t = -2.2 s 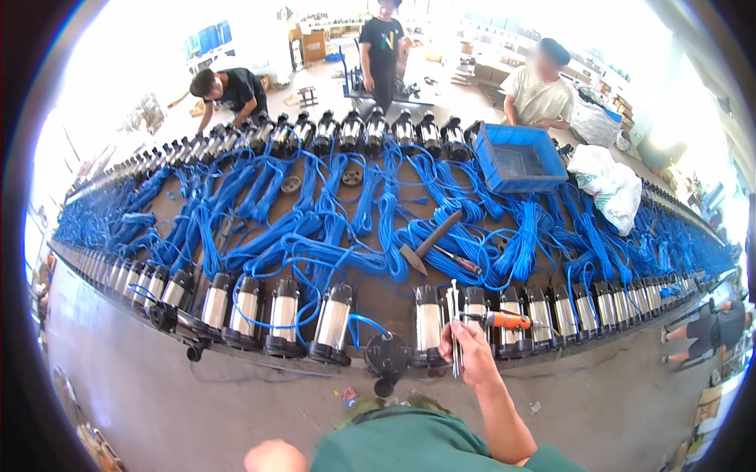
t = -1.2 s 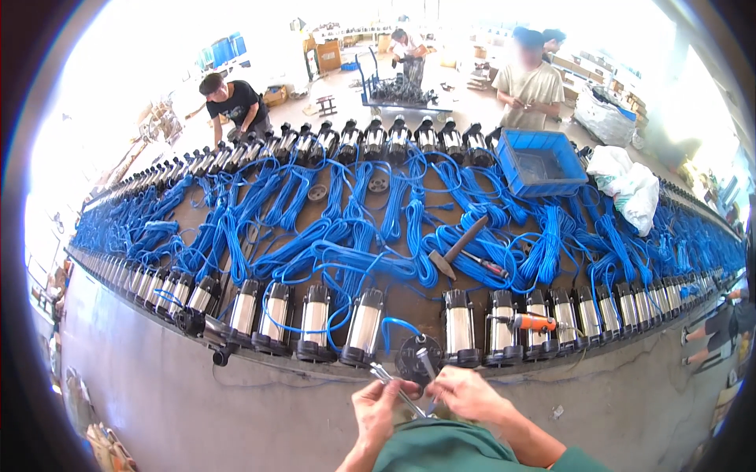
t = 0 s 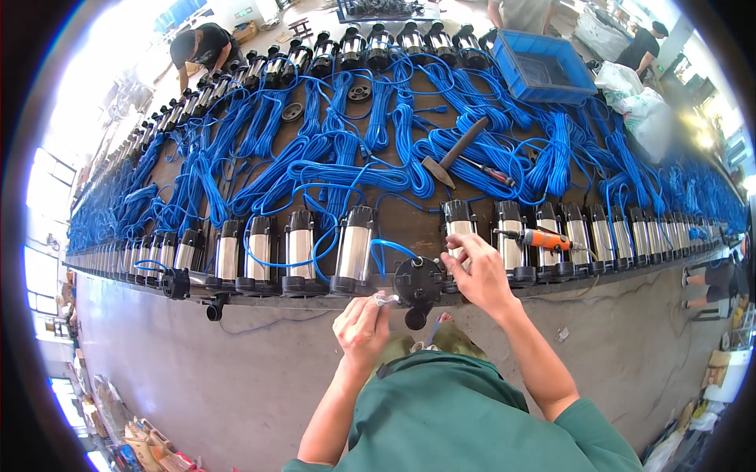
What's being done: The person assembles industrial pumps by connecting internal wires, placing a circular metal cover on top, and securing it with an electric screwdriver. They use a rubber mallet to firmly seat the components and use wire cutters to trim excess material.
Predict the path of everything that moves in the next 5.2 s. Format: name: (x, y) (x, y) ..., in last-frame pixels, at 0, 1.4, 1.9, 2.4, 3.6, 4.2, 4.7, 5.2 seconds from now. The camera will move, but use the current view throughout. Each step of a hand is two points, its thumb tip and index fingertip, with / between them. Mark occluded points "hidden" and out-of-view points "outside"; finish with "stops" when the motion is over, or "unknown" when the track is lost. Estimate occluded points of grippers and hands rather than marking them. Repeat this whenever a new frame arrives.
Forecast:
orange pneumatic screwdriver: (545, 240) (545, 240) (545, 240) (546, 231) (437, 302) (420, 288) (504, 284) (540, 299)
steel pump with black cap: (418, 284) (418, 284) (418, 284) (418, 284) (402, 289) (399, 291) (408, 280) (421, 278)
left hand: (386, 299)/(383, 295) (393, 253)/(396, 249) (390, 277)/(386, 253) (397, 310)/(392, 297) (407, 302)/(405, 297) (410, 304)/(407, 297) (369, 288)/(365, 281) (412, 269)/(427, 270)
right hand: (445, 257)/(450, 241) (451, 299)/(453, 297) (472, 280)/(481, 269) (540, 214)/(533, 228) (411, 294)/(406, 261) (398, 289)/(395, 271) (457, 282)/(452, 250) (508, 291)/(525, 272)

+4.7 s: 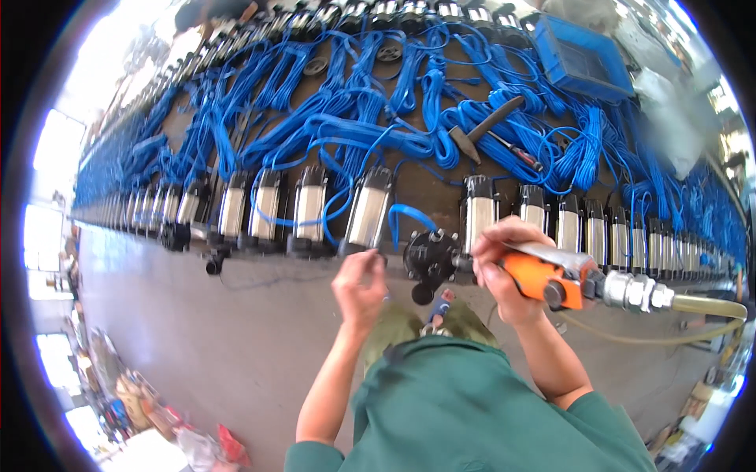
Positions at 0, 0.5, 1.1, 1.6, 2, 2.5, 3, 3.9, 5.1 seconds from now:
orange pneumatic screwdriver: (539, 278) (565, 288) (508, 240) (496, 236) (511, 250) (434, 228) (432, 226) (510, 299) (411, 288)
steel pump with black cap: (431, 258) (437, 255) (429, 272) (436, 275) (435, 270) (423, 259) (419, 255) (445, 251) (430, 260)
left hand: (381, 258)/(376, 251) (426, 243)/(441, 245) (431, 256)/(440, 258) (423, 252)/(431, 252) (403, 256)/(406, 254) (413, 253)/(410, 250) (415, 244)/(414, 239) (456, 273)/(459, 269) (458, 275)/(411, 248)
right hand: (484, 267)/(484, 231) (530, 282)/(550, 265) (481, 234)/(497, 226) (473, 233)/(491, 217) (477, 246)/(513, 211) (419, 230)/(430, 209) (416, 227)/(419, 205) (503, 290)/(501, 245) (413, 279)/(408, 249)

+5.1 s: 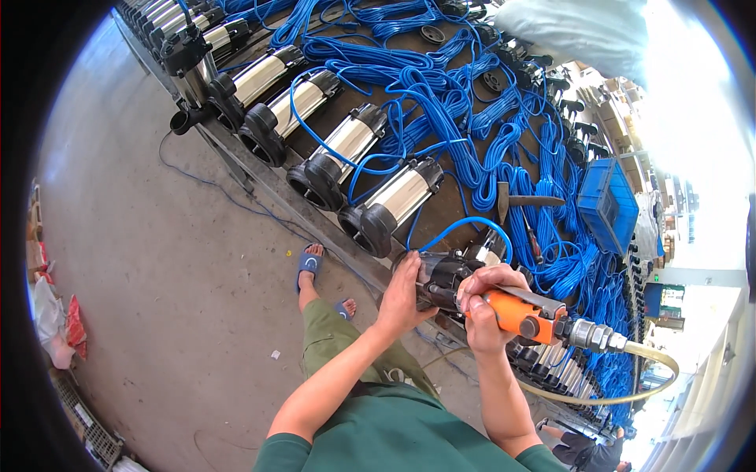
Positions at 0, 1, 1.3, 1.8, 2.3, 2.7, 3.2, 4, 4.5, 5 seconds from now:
orange pneumatic screwdriver: (515, 316) (576, 297) (550, 286) (520, 332) (500, 305) (581, 316) (544, 267) (538, 258) stops
steel pump with black cap: (439, 281) (407, 272) (397, 267) (426, 273) (417, 279) (437, 276) (448, 275) (451, 197) outside (433, 43)
coiled blue power cable: (520, 224) (520, 224) (520, 224) (520, 224) (520, 224) (520, 224) (520, 224) (527, 223) (569, 204) (577, 208)
left hand: (433, 306)/(419, 257) (411, 299)/(405, 248) (400, 297)/(396, 249) (423, 302)/(414, 243) (429, 307)/(424, 248) (429, 311)/(439, 242) (433, 304)/(440, 256) unknown
right hand: (475, 301)/(491, 271) (544, 277)/(557, 263) (516, 271)/(530, 252) (483, 315)/(494, 296) (460, 292)/(467, 263) (581, 298)/(581, 276) (531, 241)/(521, 244) (486, 186)/(483, 194) (604, 189)/(606, 207) (625, 147)/(632, 169)

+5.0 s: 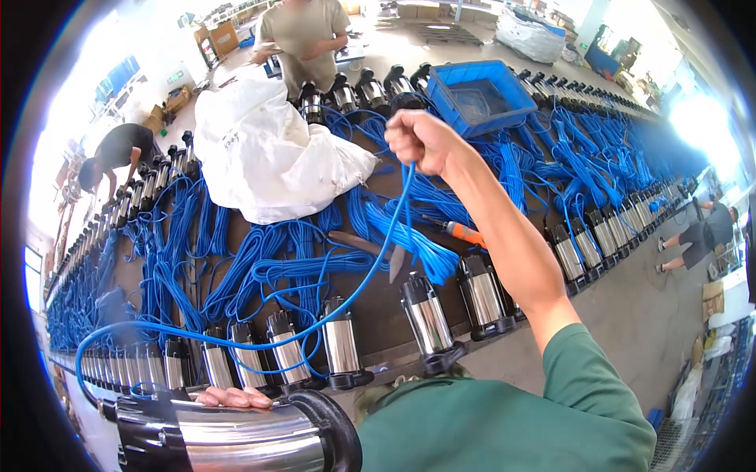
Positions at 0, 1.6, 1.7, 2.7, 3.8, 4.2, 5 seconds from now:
steel pump with black cap: (236, 437) (193, 370) (194, 375) hidden hidden (698, 207) (700, 227)
coiled blue power cable: (411, 242) (258, 311) (257, 317) hidden (654, 190) (671, 203) (700, 237)
left hand: (191, 436)/(208, 397) (178, 332)/(185, 322) (175, 338)/(179, 328) (427, 432)/(428, 384) (684, 289)/(679, 293) (701, 259)/(697, 267) (702, 220)/(702, 231)
right hand: (386, 123)/(414, 128) (161, 219)/(197, 218) (196, 221)/(224, 214) (469, 345)/(481, 327) (624, 364)/(620, 366) (613, 404)/(607, 407) (714, 242)/(709, 240)

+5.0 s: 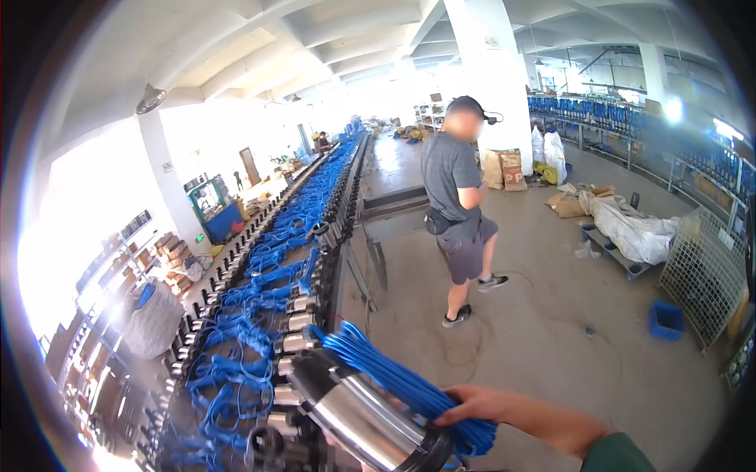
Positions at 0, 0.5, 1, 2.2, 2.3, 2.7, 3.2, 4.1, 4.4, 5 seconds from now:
steel pump with black cap: (369, 419) (302, 310) (249, 204) (281, 293) (280, 283) (280, 283) hidden hidden hidden hidden
coiled blue power cable: (408, 387) (463, 308) (313, 185) (267, 273) (267, 273) hidden hidden hidden hidden hidden
left hand: (349, 407)/(389, 395) (279, 315)/(306, 298) (230, 221)/(238, 215) (278, 295)/(267, 298) (269, 286)/(261, 290) (316, 354)/(312, 359) outside unknown
right hand: (433, 425)/(422, 412) (450, 299)/(453, 297) (315, 168)/(307, 172) (397, 288)/(399, 289) (390, 292)/(392, 293) (399, 329)/(402, 329) (395, 427)/(392, 425) unknown

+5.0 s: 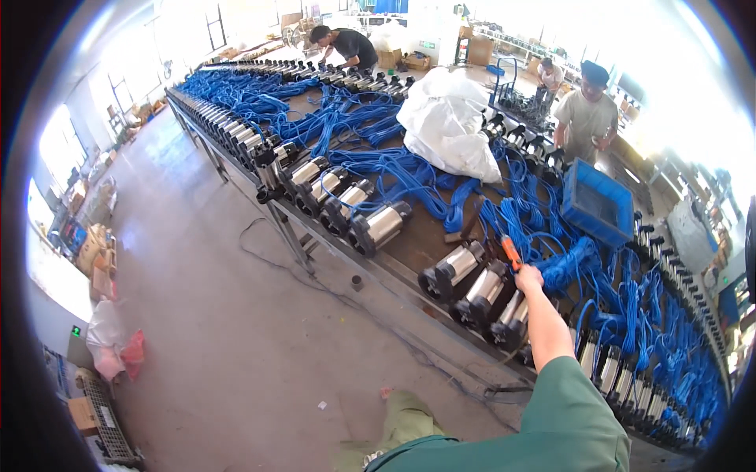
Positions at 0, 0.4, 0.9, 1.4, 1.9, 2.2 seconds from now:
orange pneumatic screwdriver: (512, 253) (509, 231) (250, 200) (217, 121) (219, 122) hidden
left hand: outside (241, 413)/(238, 412) (288, 254)/(296, 241) (236, 169)/(237, 140) (238, 136)/(238, 125) (233, 139)/(235, 130)
right hand: (514, 274)/(520, 272) (537, 246)/(543, 251) (293, 233)/(299, 214) (249, 167)/(261, 166) (244, 146)/(258, 139) (240, 145)/(252, 138)

